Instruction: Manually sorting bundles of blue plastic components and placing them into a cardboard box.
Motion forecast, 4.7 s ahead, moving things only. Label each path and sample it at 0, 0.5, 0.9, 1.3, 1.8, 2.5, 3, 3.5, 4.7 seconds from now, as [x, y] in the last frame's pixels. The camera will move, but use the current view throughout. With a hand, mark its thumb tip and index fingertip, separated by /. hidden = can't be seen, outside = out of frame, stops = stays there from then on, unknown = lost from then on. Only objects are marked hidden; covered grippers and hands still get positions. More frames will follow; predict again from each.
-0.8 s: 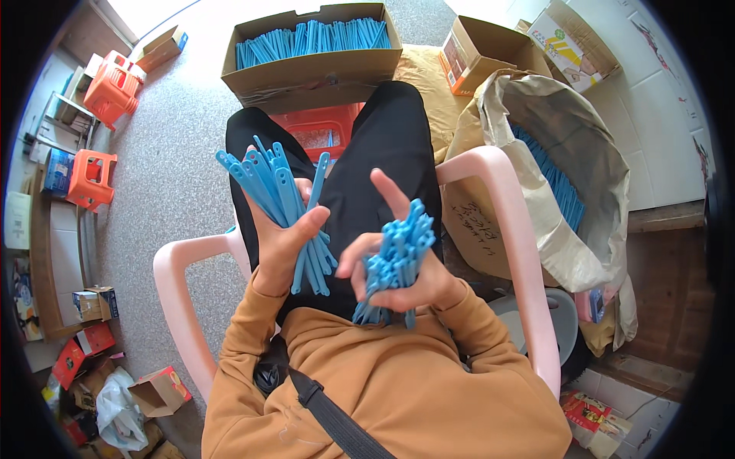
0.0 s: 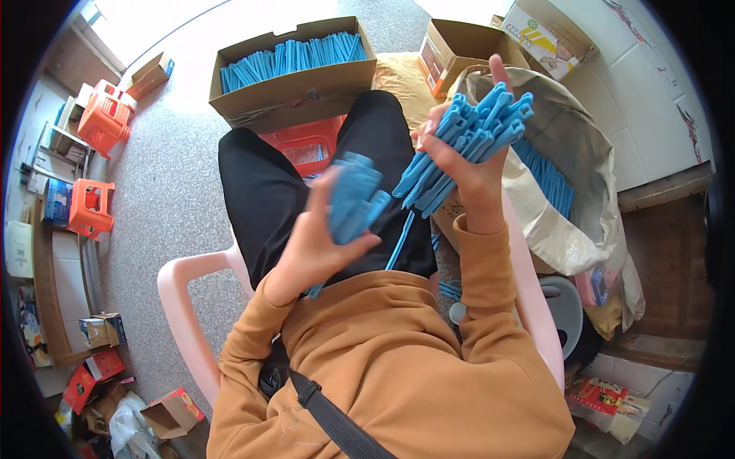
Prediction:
thin bundle of blue plastic sticks: [348, 207] [379, 230] [335, 191] [336, 190] [305, 277] [316, 262] [321, 240] [338, 245] hidden
thick bundle of blue plastic sticks: [462, 145] [496, 166] [391, 237] [399, 245] [398, 247] [394, 205] [382, 209] [423, 203] [321, 240]
left hand: [373, 239]/[345, 168] [392, 250]/[405, 199] [364, 197]/[362, 160] [371, 205]/[372, 191] [363, 254]/[336, 238] [363, 256]/[331, 236] [357, 228]/[330, 220] [340, 276]/[321, 253] [301, 201]/[323, 207]
right hand: [427, 139]/[489, 64] [474, 152]/[526, 107] [379, 232]/[363, 200] [367, 241]/[374, 207] [348, 257]/[381, 199] [361, 210]/[387, 137] [355, 220]/[368, 151] [399, 200]/[415, 136] [302, 279]/[270, 286]

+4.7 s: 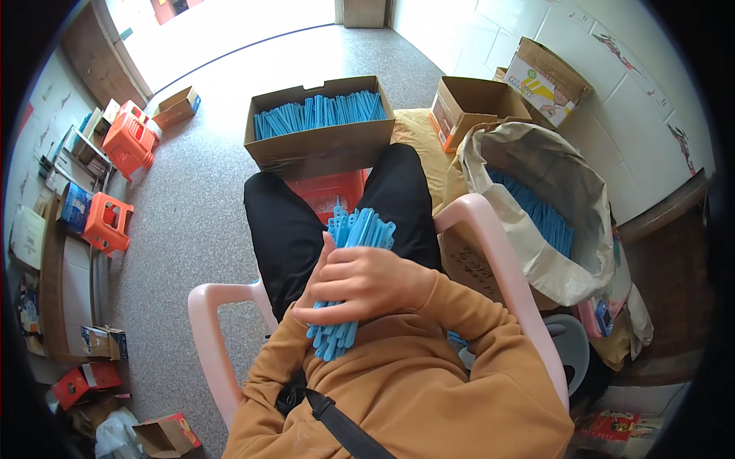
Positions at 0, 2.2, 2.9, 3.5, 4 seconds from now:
thick bundle of blue plastic sticks: [348, 275] [418, 254] [419, 221] [408, 238] [405, 243]
left hand: [329, 243]/[349, 249] [401, 194]/[425, 186] [385, 207]/[404, 192] [418, 270]/[401, 206] [416, 272]/[409, 231]
right hand: [331, 308]/[304, 310] [378, 261]/[407, 212] [395, 238]/[415, 199] [381, 260]/[408, 215] [382, 273]/[391, 235]

